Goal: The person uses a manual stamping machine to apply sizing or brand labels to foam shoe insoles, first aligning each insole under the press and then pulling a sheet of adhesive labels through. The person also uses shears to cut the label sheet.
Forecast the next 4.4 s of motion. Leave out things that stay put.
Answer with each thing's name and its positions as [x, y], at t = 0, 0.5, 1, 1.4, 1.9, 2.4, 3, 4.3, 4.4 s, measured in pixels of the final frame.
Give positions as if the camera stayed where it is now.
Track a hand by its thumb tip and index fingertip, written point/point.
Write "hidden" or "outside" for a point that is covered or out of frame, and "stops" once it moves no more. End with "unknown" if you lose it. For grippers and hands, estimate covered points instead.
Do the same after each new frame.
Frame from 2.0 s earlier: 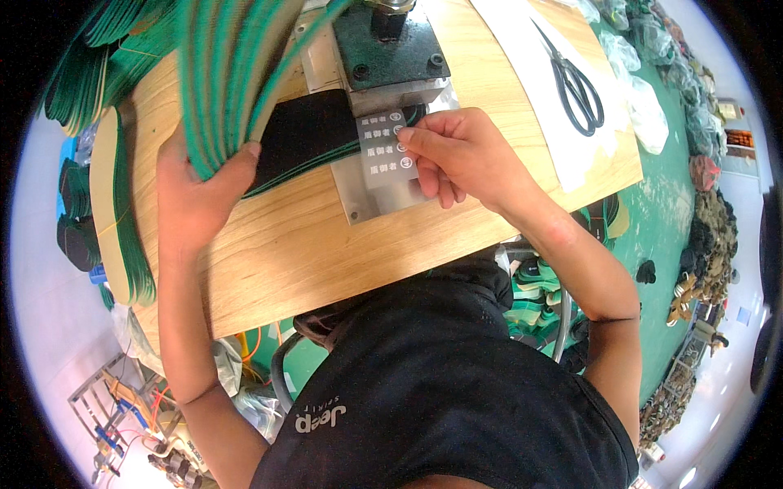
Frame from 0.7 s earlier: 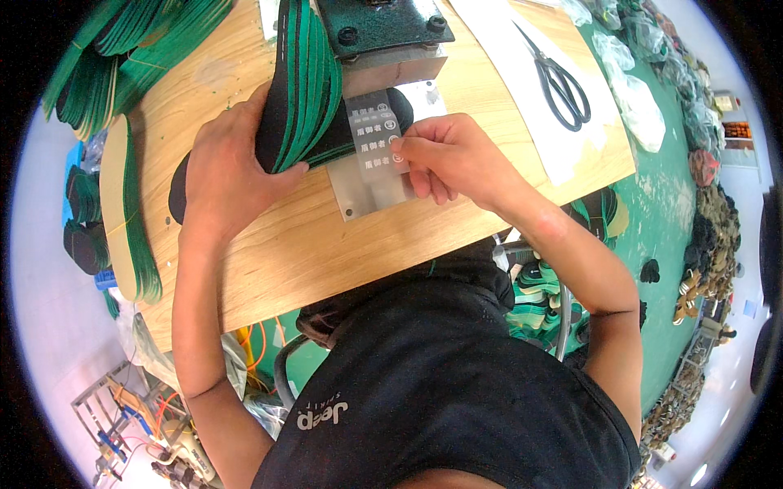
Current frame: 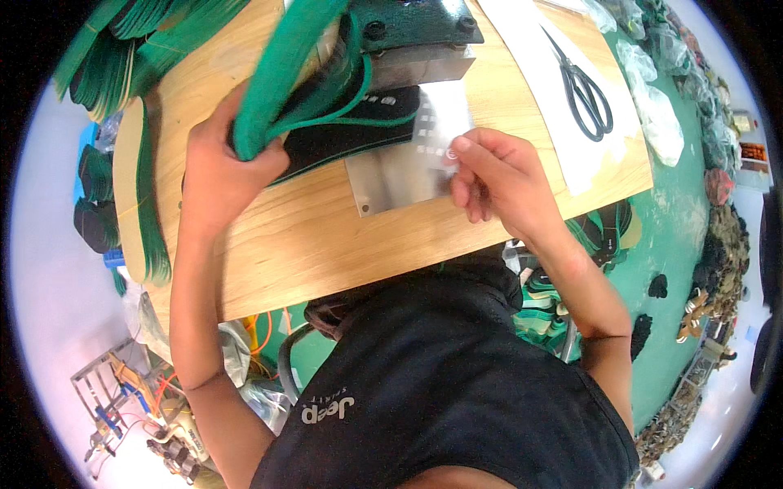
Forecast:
stack of black and green insoles: [288, 122] [244, 116] [246, 118] [247, 120] [260, 119] [305, 118] [256, 110] [233, 116] [233, 116]
short clear label strip: [440, 128] [392, 130] [397, 123] [397, 123] [396, 133] [389, 125] [404, 139] [399, 115] [398, 116]
left hand: [274, 143]/[265, 94] [228, 132]/[219, 114] [234, 138]/[219, 115] [241, 142]/[228, 124] [251, 144]/[237, 115] [305, 158]/[286, 67] [247, 133]/[231, 93] [221, 118]/[206, 97] [217, 117]/[205, 96]
right hand: [460, 141]/[453, 165] [415, 136]/[424, 166] [416, 131]/[428, 162] [418, 132]/[429, 160] [415, 133]/[427, 162] [408, 137]/[412, 164] [426, 129]/[434, 155] [421, 128]/[435, 154] [420, 126]/[432, 154]

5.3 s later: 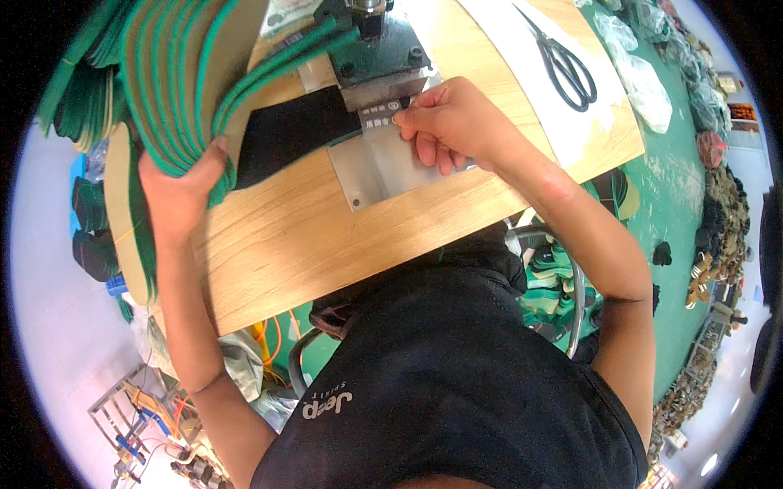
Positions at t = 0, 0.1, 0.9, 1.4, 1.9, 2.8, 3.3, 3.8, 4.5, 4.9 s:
stack of black and green insoles: [220, 122] [217, 119] [248, 138] [256, 246] [641, 53] [575, 23] stops
stack of black and green insoles: [127, 220] [127, 220] [127, 220] [127, 220] [131, 207] [132, 195] [237, 200] [175, 288] [291, 222] [284, 222]
short clear label strip: [382, 117] [376, 107] [441, 99] stops
yellow rubber band: [127, 230] [127, 230] [127, 230] [127, 230] [129, 228] [163, 289] [270, 284] [339, 226] [319, 144] [384, 131]
left hand: [217, 142]/[199, 121] [217, 141]/[199, 119] [244, 214]/[200, 161] [240, 302]/[175, 246] [136, 259]/[113, 241] [130, 263]/[155, 205] [218, 240]/[195, 195] [192, 340]/[166, 258] [243, 307]/[185, 216] [253, 265]/[196, 210]
right hand: [398, 113]/[414, 137] [398, 114]/[413, 137] [300, 284]/[243, 241] [276, 289]/[247, 244] [638, 70]/[641, 50] [270, 298]/[217, 278] [328, 319]/[350, 303] [297, 349]/[227, 232] [331, 249]/[308, 185] [361, 213]/[327, 141]

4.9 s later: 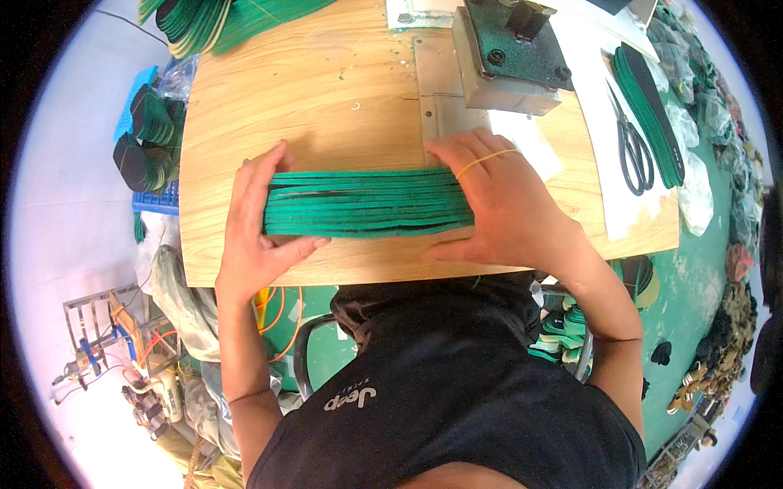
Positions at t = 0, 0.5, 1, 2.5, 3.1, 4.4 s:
stack of black and green insoles: [369, 203] [377, 213] [397, 190] [396, 190] [405, 169] [423, 122]
short clear label strip: [532, 149] [532, 149] [532, 149] [532, 149] [532, 149] [550, 134]
yellow rubber band: [485, 159] [503, 172] [516, 163] [535, 193] hidden [596, 152]
left hand: [321, 231]/[288, 158] [319, 241]/[284, 170] [330, 241]/[292, 169] [312, 246]/[275, 153] [308, 220]/[255, 130] [261, 157]/[207, 112]
right hand: [441, 221]/[439, 148] [453, 231]/[450, 146] [465, 216]/[472, 153] [473, 236]/[495, 154] [490, 206]/[509, 135] [549, 157]/[561, 124]

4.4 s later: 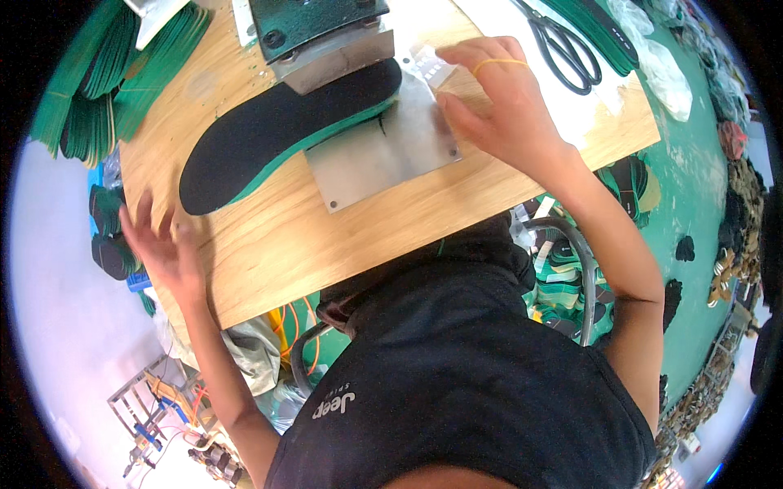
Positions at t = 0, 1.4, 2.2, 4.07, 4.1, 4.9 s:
short clear label strip: [431, 67] [471, 166] [460, 151] [573, 255] [570, 251] [397, 196]
black shears: [559, 44] [577, 34] [515, 239] [583, 84] [580, 78] [562, 57]
yellow rubber band: [497, 62] hidden [536, 236] [616, 79] [611, 70] [464, 196]
left hand: [182, 219]/[126, 206] [445, 160]/[448, 160] [444, 154]/[441, 151] [551, 254]/[558, 246] [550, 253]/[561, 244] [380, 209]/[406, 179]
right hand: [448, 92]/[445, 49] [586, 41]/[590, 19] [513, 315]/[497, 209] [580, 98]/[598, 73] [578, 87]/[596, 62] [414, 216]/[414, 217]

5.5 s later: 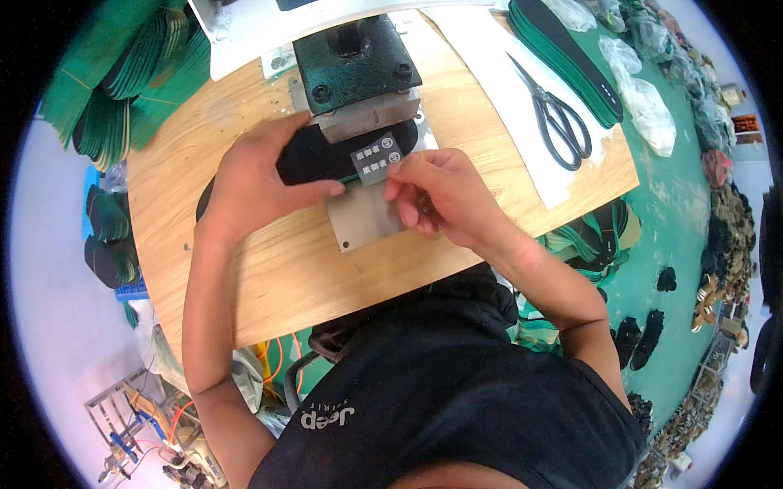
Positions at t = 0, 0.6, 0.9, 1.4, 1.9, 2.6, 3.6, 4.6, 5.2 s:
short clear label strip: [376, 158] [381, 144] [381, 143] [381, 146] [383, 137] [377, 231] [379, 144] [387, 134] [387, 134]
yellow rubber band: hidden hidden hidden hidden [485, 157] [476, 222] [447, 157] [536, 161] [450, 205]
left hand: [328, 178]/[304, 115] [326, 179]/[306, 119] [327, 178]/[304, 118] [330, 181]/[310, 125] [327, 179]/[305, 118] [319, 172]/[308, 120] [252, 144]/[257, 105] [229, 139]/[244, 135] [247, 138]/[263, 131]
right hand: [395, 165]/[395, 196] [402, 151]/[394, 182] [404, 148]/[394, 179] [401, 148]/[394, 175] [431, 166]/[434, 150] [428, 244]/[419, 230] [412, 180]/[400, 148] [480, 178]/[470, 117] [428, 232]/[430, 209]

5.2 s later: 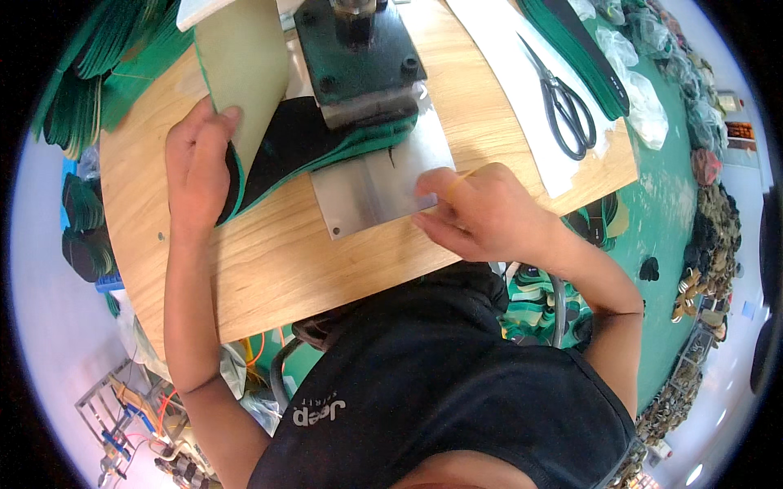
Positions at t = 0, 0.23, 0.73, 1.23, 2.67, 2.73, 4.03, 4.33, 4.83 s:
black shears: [562, 103] [562, 103] [562, 103] [562, 103] [576, 107] [559, 95] [532, 228] [528, 235] [530, 246]
yellow rubber band: [453, 189] hidden hidden hidden [619, 113] [617, 116] [556, 196] [556, 204] [561, 218]
long clear label strip: hidden hidden hidden hidden [475, 304] [468, 297] [430, 265] [428, 269] [435, 274]
left hand: [225, 111]/[244, 103] [226, 108]/[240, 106] [238, 103]/[246, 103] [219, 87]/[215, 36] [311, 262]/[365, 244] [364, 235]/[401, 229] [426, 205]/[439, 211] [430, 214]/[440, 222] [434, 221]/[446, 230]
right hand: [427, 218]/[431, 193] [408, 196]/[394, 160] [546, 33]/[544, 13] outside [563, 136]/[571, 116] [567, 114]/[577, 100] [536, 296]/[525, 212] [544, 311]/[522, 225] [534, 302]/[531, 239]

